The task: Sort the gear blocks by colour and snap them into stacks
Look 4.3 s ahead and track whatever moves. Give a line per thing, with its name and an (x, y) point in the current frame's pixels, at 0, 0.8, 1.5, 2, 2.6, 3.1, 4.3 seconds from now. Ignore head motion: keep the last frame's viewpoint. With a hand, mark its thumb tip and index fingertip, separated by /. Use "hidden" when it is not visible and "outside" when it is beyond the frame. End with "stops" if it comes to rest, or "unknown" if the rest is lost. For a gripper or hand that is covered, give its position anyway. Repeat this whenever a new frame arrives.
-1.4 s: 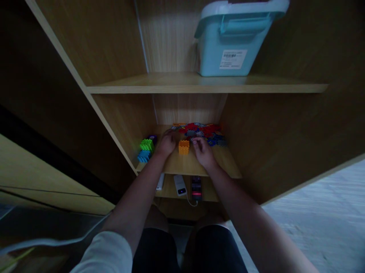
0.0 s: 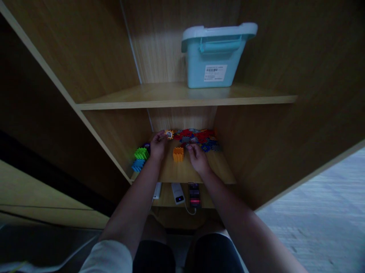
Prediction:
orange gear tile with window pattern: (169, 134) (172, 147) (177, 154) (178, 152) stops
left hand: (167, 135)/(164, 132) (170, 147)/(168, 147) (176, 156)/(177, 153) (174, 153)/(176, 152) (173, 149)/(174, 151) (173, 148)/(174, 151) (177, 157)/(176, 145)
right hand: (190, 147)/(187, 148) (180, 158)/(178, 151) (179, 161)/(178, 155) (180, 159)/(179, 149) (182, 156)/(178, 149) stops

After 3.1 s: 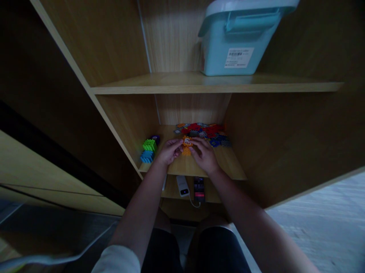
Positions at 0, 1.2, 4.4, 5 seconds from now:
left hand: (183, 141)/(183, 144) (186, 150)/(184, 138) unknown
right hand: (191, 148)/(188, 141) (190, 148)/(188, 143) (219, 169)/(216, 156) (204, 146)/(199, 140)

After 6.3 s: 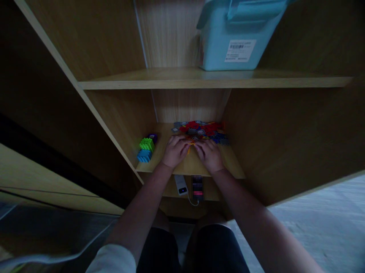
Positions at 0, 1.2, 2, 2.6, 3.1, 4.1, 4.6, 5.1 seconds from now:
left hand: (188, 145)/(191, 142) (183, 148)/(181, 133) (185, 148)/(181, 135) (184, 150)/(181, 135) (184, 149)/(181, 135) (185, 150)/(181, 135) stops
right hand: (195, 147)/(193, 144) (189, 145)/(192, 139) (188, 146)/(191, 139) (187, 148)/(192, 138) (188, 148)/(191, 138) (187, 148)/(191, 138) (188, 149)/(191, 138) (188, 151)/(190, 138)

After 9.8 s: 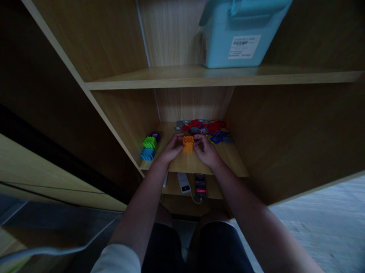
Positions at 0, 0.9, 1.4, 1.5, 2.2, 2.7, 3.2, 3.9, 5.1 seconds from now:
left hand: (186, 146)/(185, 135) (187, 153)/(186, 137) (184, 150)/(183, 138) (183, 150)/(183, 138) (188, 154)/(184, 140) (187, 152)/(185, 142) (189, 154)/(187, 142) (189, 153)/(187, 141) (188, 150)/(184, 137)
right hand: (194, 143)/(194, 137) (196, 149)/(194, 140) (194, 151)/(192, 141) (193, 151)/(191, 141) (194, 150)/(192, 141) (190, 152)/(192, 141) (188, 153)/(191, 140) (188, 154)/(191, 140) (190, 149)/(193, 137)

